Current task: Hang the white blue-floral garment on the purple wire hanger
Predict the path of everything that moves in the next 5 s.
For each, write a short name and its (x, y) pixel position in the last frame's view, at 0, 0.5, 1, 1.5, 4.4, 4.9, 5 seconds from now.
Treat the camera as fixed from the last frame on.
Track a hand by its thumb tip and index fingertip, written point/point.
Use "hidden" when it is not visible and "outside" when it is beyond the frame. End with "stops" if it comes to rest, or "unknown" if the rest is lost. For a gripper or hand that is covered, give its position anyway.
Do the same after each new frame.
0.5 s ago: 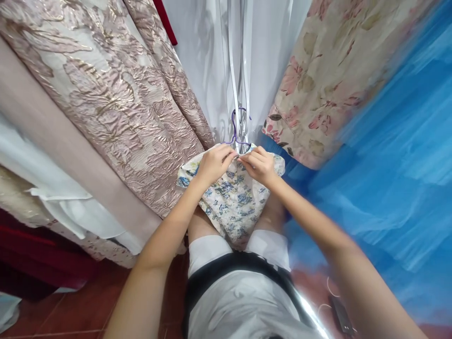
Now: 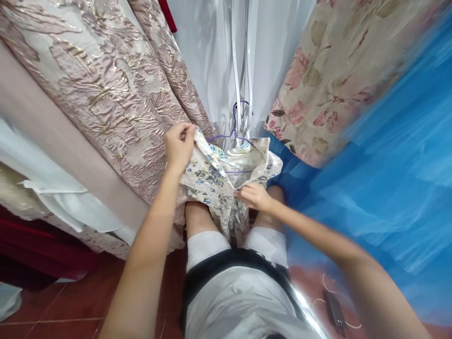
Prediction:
white blue-floral garment: (227, 188) (247, 192) (246, 223) (277, 213) (227, 193) (232, 192) (235, 191)
purple wire hanger: (234, 143) (234, 143) (234, 143) (234, 143) hidden (247, 149) (247, 149)
left hand: (195, 126)/(196, 131) (218, 183)/(219, 188) (246, 199)/(249, 204) (248, 229)/(242, 232) unknown
right hand: (237, 194)/(241, 198) (237, 211)/(240, 217) (248, 220)/(248, 222) (300, 187)/(305, 193) (244, 225)/(240, 228) (246, 210)/(244, 211) (240, 206)/(239, 205)

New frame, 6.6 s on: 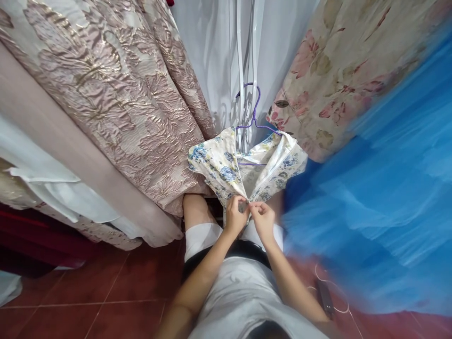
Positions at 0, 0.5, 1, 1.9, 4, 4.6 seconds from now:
white blue-floral garment: (246, 179) (247, 177) (236, 176) (240, 184) (260, 177) (247, 225)
left hand: (249, 204)/(246, 202) (248, 203)/(247, 207) (248, 205)/(247, 208) (254, 134)/(254, 138) (269, 180)/(273, 162) (256, 208)/(250, 210)
right hand: (251, 205)/(250, 208) (252, 192)/(257, 203) (253, 148)/(256, 153) (258, 138)/(261, 150) (226, 220)/(220, 221) (250, 222)/(259, 229)

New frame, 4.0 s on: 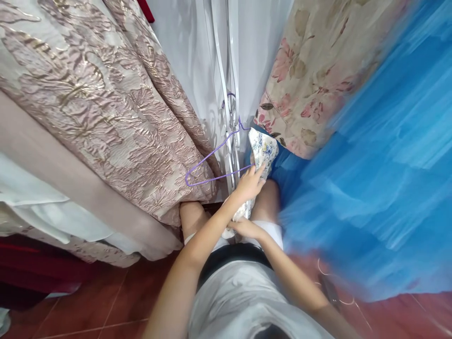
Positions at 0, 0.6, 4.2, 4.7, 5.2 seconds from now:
white blue-floral garment: (253, 179) (244, 227) (214, 180) (218, 187) (220, 188)
purple wire hanger: (234, 149) (234, 149) (231, 134) (222, 144) (222, 144)
left hand: (262, 180)/(264, 163) (253, 210)/(247, 212) (223, 208)/(224, 192) unknown
right hand: (223, 225)/(218, 226) (246, 224)/(256, 230) (248, 217)/(242, 212) (236, 206)/(238, 204) (239, 206)/(239, 207)

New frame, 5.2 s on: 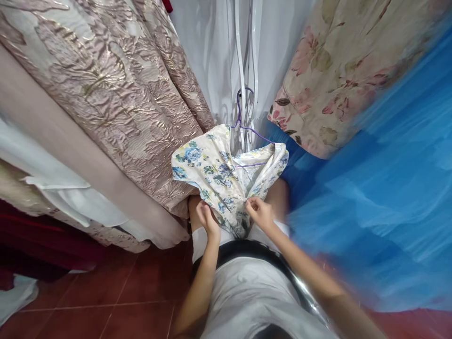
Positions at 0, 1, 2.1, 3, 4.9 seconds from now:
white blue-floral garment: (230, 184) (235, 179) (236, 178) (238, 214) (246, 184)
left hand: (203, 207)/(201, 201) (256, 224)/(253, 231) (199, 108)/(198, 117) (245, 179)/(246, 185) (204, 133)/(202, 119)
right hand: (248, 203)/(248, 204) (243, 139)/(244, 141) (238, 187)/(238, 190) (238, 197)/(249, 194) (265, 143)/(264, 146)

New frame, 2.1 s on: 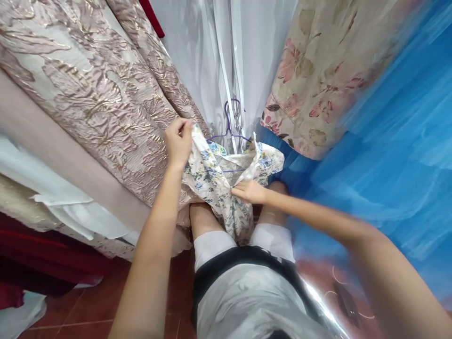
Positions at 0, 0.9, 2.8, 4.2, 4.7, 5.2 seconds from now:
white blue-floral garment: (232, 184) (234, 219) (242, 188) hidden (234, 195) (235, 194)
purple wire hanger: (230, 146) (230, 146) (230, 142) hidden hidden (241, 150)
left hand: (191, 120)/(192, 127) (240, 184)/(242, 190) (199, 142)/(197, 129) unknown
right hand: (235, 192)/(235, 195) (234, 202)/(245, 199) (258, 148)/(257, 151) (228, 278)/(211, 276) (233, 249)/(223, 252) (245, 214)/(246, 212)

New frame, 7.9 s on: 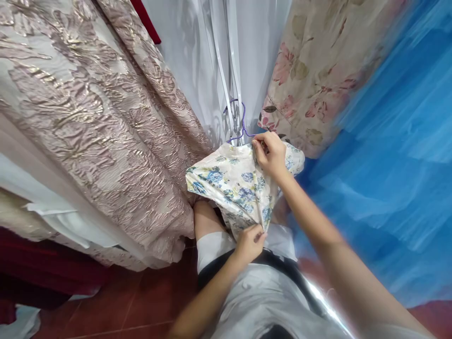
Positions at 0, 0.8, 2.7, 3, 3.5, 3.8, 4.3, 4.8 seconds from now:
white blue-floral garment: (242, 186) (242, 191) (257, 228) (242, 225) (279, 211) (265, 191) (266, 185) (245, 184)
left hand: (264, 233)/(261, 240) (242, 141)/(242, 152) (260, 206)/(257, 214) (243, 202)/(241, 209) (241, 214)/(232, 217) (231, 196)/(229, 194) (236, 199)/(230, 202) (201, 161)/(200, 164)
right hand: (254, 144)/(251, 147) (253, 159)/(246, 160) unknown

